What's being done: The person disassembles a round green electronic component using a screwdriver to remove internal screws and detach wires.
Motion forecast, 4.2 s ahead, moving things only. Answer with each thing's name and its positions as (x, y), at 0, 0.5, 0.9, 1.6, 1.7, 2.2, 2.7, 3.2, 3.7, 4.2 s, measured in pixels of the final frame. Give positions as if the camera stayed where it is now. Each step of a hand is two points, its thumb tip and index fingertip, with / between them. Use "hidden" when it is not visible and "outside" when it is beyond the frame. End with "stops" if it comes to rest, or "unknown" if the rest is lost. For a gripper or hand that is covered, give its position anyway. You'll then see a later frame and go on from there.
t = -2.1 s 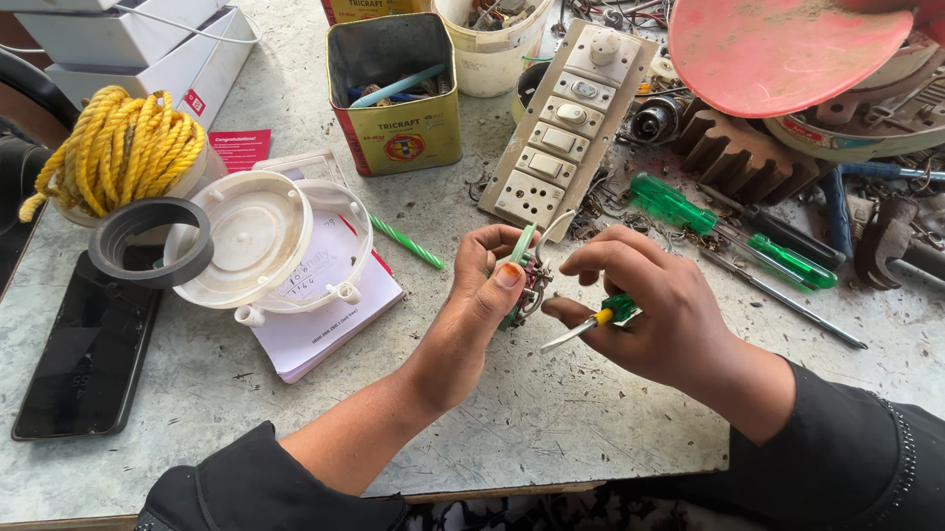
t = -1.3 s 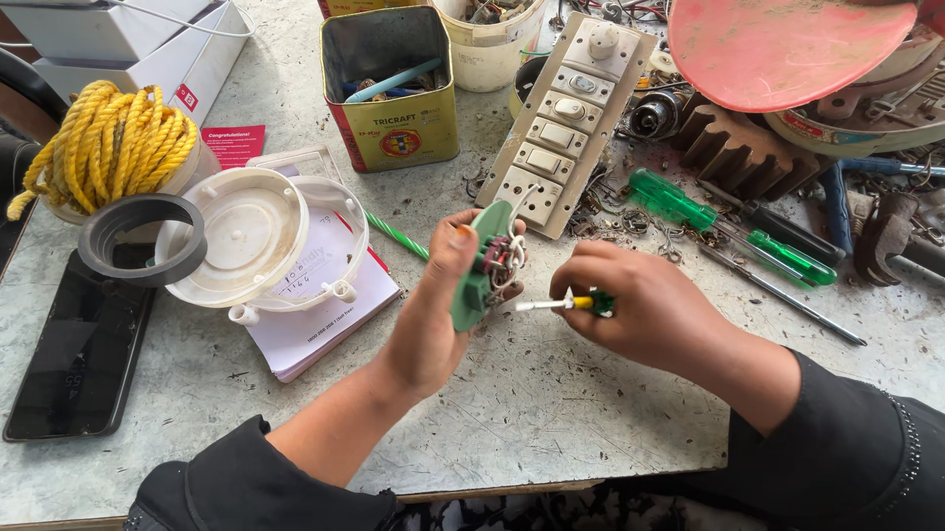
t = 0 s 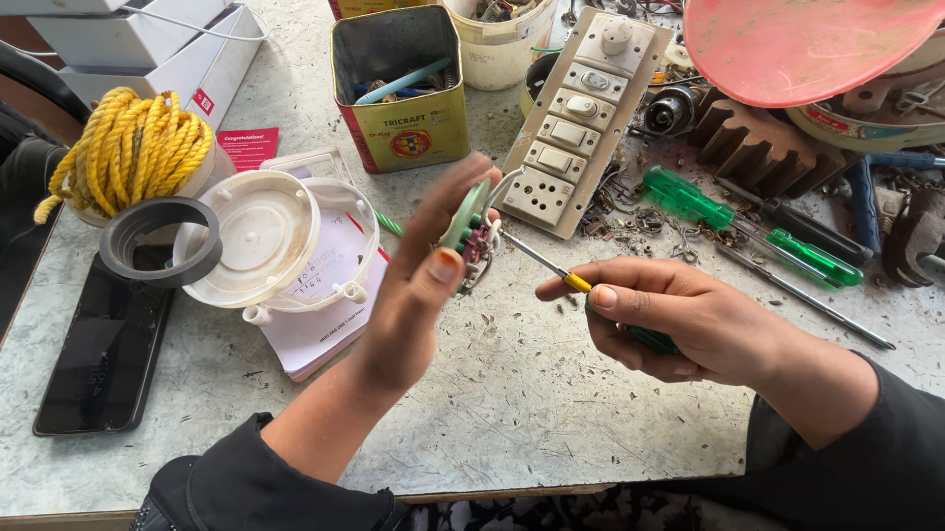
round green electronic component with wires: (470, 236) (465, 248) (479, 238) (473, 248) (476, 251) (498, 280) (520, 311) stops
green screwdriver with yellow collar: (582, 285) (576, 276) (581, 291) (577, 266) (578, 262) (620, 309) (597, 356) (605, 344) stops
left hand: (450, 256)/(479, 173) (439, 233)/(478, 168) (463, 259)/(489, 177) (447, 234)/(487, 173) (449, 235)/(489, 178) (462, 229)/(535, 215) (494, 257)/(564, 253) stops
right hand: (606, 288)/(547, 296) (581, 296)/(536, 281) (602, 294)/(545, 301) (587, 296)/(570, 248) (596, 287)/(575, 252) (592, 297)/(596, 267) (577, 340)/(565, 299) (573, 339)/(571, 303) (577, 335)/(562, 305) (565, 325)/(568, 295)

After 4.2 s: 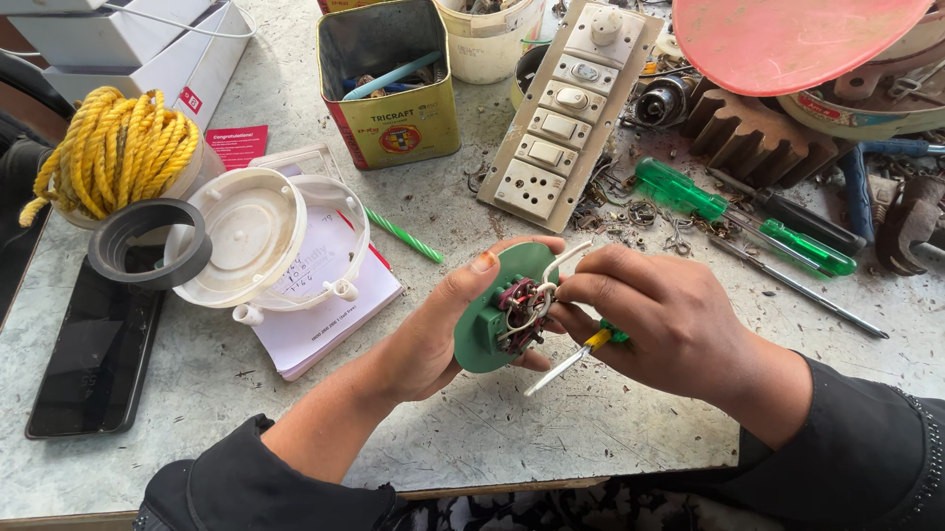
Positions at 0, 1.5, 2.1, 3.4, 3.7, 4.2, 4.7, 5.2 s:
round green electronic component with wires: (508, 307) (506, 300) (506, 299) (505, 298) (506, 298) (500, 294) (467, 262) (515, 289)
green screwdriver with yellow collar: (598, 339) (598, 337) (593, 341) (594, 336) (603, 321) (598, 344) (583, 309) (589, 371)
left hand: (486, 254)/(556, 246) (482, 248)/(551, 239) (481, 247)/(549, 236) (479, 245)/(548, 233) (479, 246)/(547, 231) (469, 239)/(543, 225) (413, 212)/(491, 186) (503, 265)/(524, 217)
right hand: (558, 321)/(560, 291) (563, 317)/(558, 281) (570, 320)/(552, 293) (564, 316)/(554, 286) (558, 306)/(560, 273) (565, 322)/(559, 291) (574, 328)/(560, 301) (556, 341)/(532, 319)

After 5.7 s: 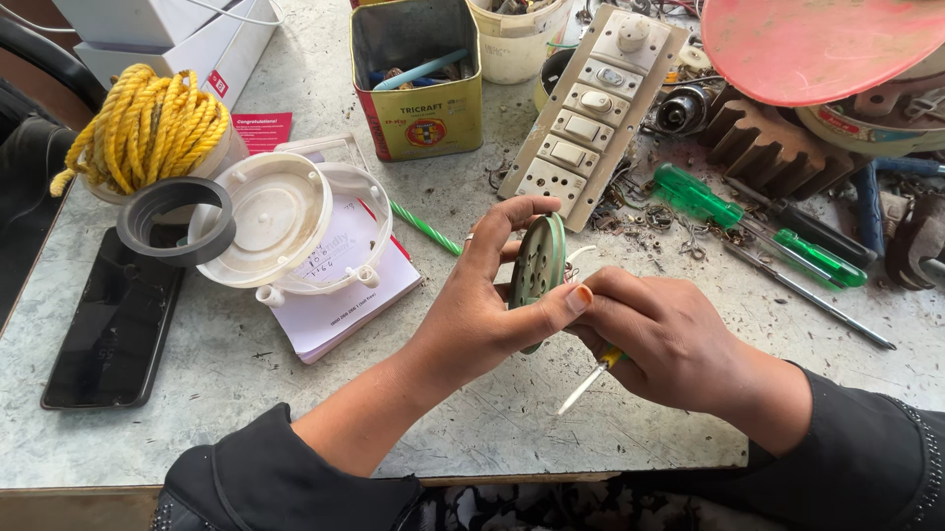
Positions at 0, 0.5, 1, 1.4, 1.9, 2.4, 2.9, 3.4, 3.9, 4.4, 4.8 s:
round green electronic component with wires: (540, 274) (503, 257) (552, 298) (541, 282) (531, 282) (516, 269) (497, 255) (481, 240) (505, 249) (470, 233) (472, 229)
green screwdriver with yellow collar: (608, 358) (609, 356) (636, 365) (676, 322) (645, 298) (665, 255) (634, 244) (573, 307) (576, 296) (571, 301) (575, 309)
left hand: (579, 298)/(554, 203) (467, 222)/(519, 174) (515, 236)/(587, 226) (582, 312)/(572, 209) (521, 258)/(562, 205) (510, 256)/(541, 194) (492, 228)/(515, 181) (457, 206)/(502, 163) (548, 294)/(539, 189) (470, 221)/(486, 154) (480, 235)/(483, 150)
right hand: (579, 338)/(565, 307) (565, 339)/(543, 295) (576, 353)/(566, 297) (599, 304)/(578, 269) (591, 289)/(584, 259) (608, 259)/(610, 248) (598, 261)/(602, 250) (604, 329)/(553, 299) (573, 328)/(546, 269) (588, 313)/(546, 298) (602, 291)/(550, 324)

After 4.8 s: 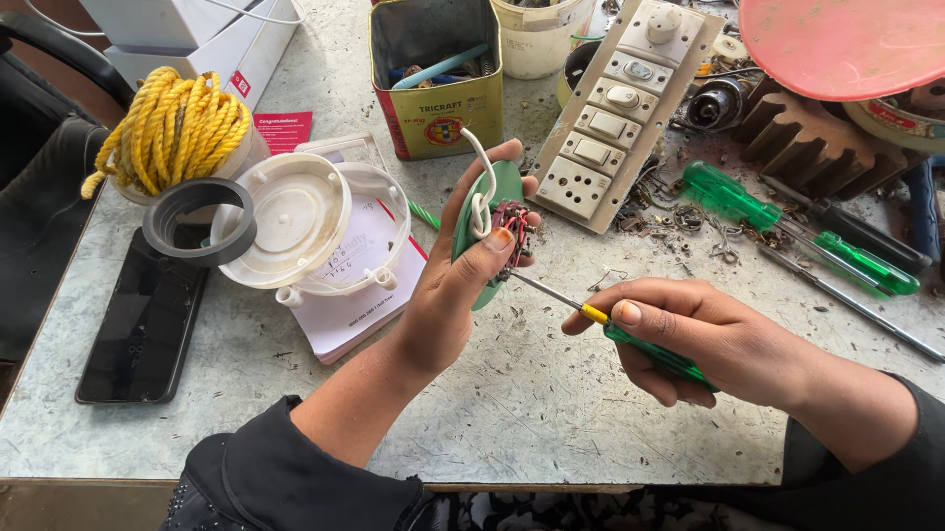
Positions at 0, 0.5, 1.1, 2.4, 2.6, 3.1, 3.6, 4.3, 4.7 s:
green screwdriver with yellow collar: (598, 316) (597, 319) (595, 296) (609, 294) (604, 311) (593, 325) (598, 319) (600, 330) (594, 326)
left hand: (500, 239)/(504, 151) (515, 255)/(510, 155) (505, 246)/(501, 161) (482, 225)/(511, 150) (479, 226)/(509, 145) (500, 245)/(521, 150) (501, 245)/(510, 151) (519, 262)/(520, 159) (519, 272)/(515, 167)
right hand: (627, 298)/(571, 331) (628, 303)/(569, 335) (602, 327)/(579, 287) (614, 346)/(577, 293) (623, 336)/(579, 302) (616, 334)/(567, 324) (619, 333)/(569, 319) (617, 341)/(572, 333) (600, 355)/(564, 308)

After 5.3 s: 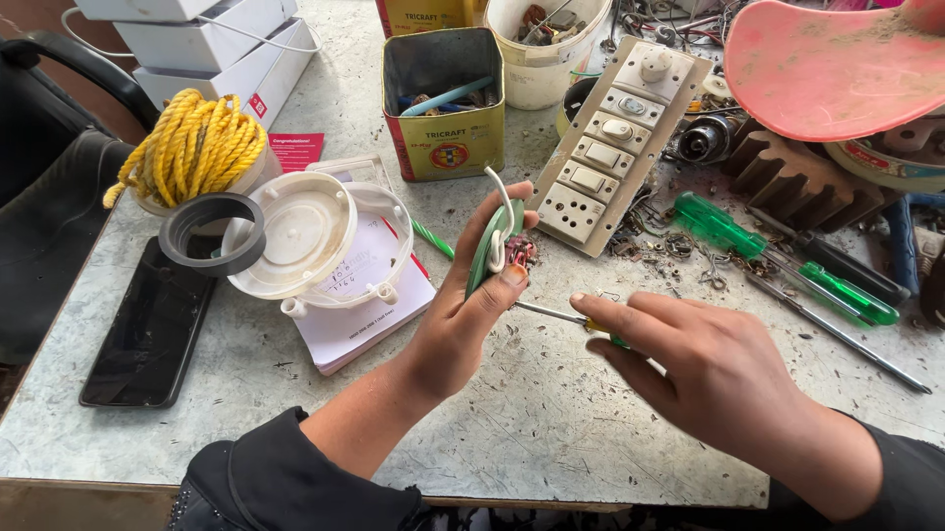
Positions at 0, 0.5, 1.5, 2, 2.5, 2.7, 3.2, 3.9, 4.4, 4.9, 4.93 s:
round green electronic component with wires: (499, 254) (496, 246) (558, 284) (558, 284) (556, 282) (558, 286) (557, 282) (523, 266) (538, 279) (524, 274) (520, 271)
green screwdriver with yellow collar: (594, 324) (588, 316) (626, 376) (627, 374) (627, 371) (622, 379) (627, 363) (611, 399) (657, 318) (645, 288) (642, 294)
left hand: (516, 281)/(518, 190) (514, 272)/(509, 186) (575, 310)/(577, 222) (577, 310)/(574, 220) (575, 308)/(570, 219) (577, 310)/(575, 219) (574, 309)/(572, 219) (534, 268)/(530, 196) (537, 267)/(561, 207) (521, 268)/(554, 201) (518, 264)/(549, 197)
right hand: (601, 353)/(578, 296) (617, 348)/(581, 308) (589, 361)/(587, 321) (587, 355)/(590, 321) (586, 366)/(590, 317) (588, 358)/(583, 321) (591, 357)/(592, 316) (627, 412)/(592, 393) (613, 348)/(607, 324) (645, 334)/(616, 283) (648, 336)/(613, 283)

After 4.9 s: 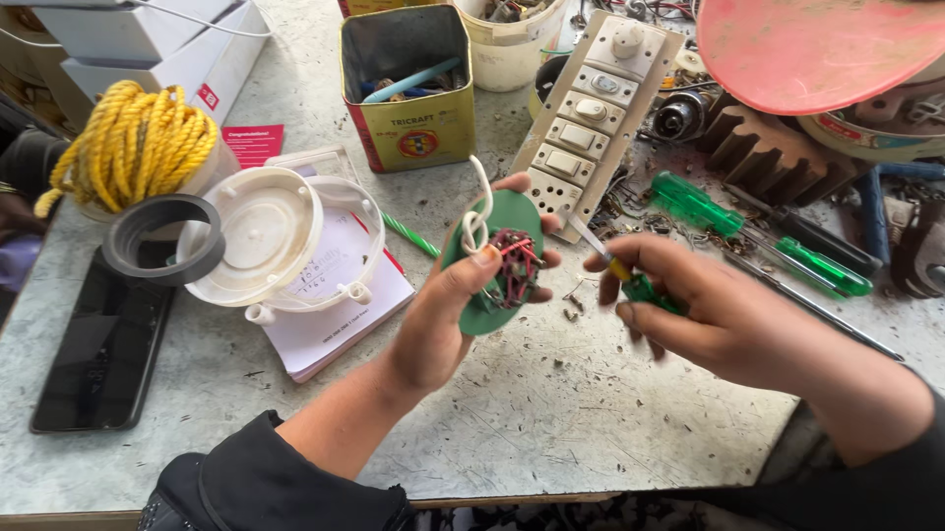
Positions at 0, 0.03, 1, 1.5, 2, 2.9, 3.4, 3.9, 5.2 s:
round green electronic component with wires: (495, 263) (490, 260) (494, 253) (500, 266) (531, 286) stops
green screwdriver with yellow collar: (620, 270) (617, 275) (584, 283) (631, 266) (601, 323) (616, 288) (611, 283) (601, 310) (624, 299)
left hand: (490, 256)/(523, 183) (486, 252)/(518, 179) (513, 281)/(516, 183) (506, 264)/(512, 180) (542, 308)/(552, 212) (550, 303)/(554, 207) (551, 301)/(553, 204) (537, 278)/(548, 206) (542, 285)/(555, 210)
right hand: (621, 316)/(591, 266) (624, 319)/(588, 265) (595, 314)/(561, 266) (617, 292)/(617, 260) (585, 319)/(578, 285) (585, 302)/(582, 275) (581, 305)/(585, 271) (597, 315)/(579, 279) (590, 309)/(589, 283)

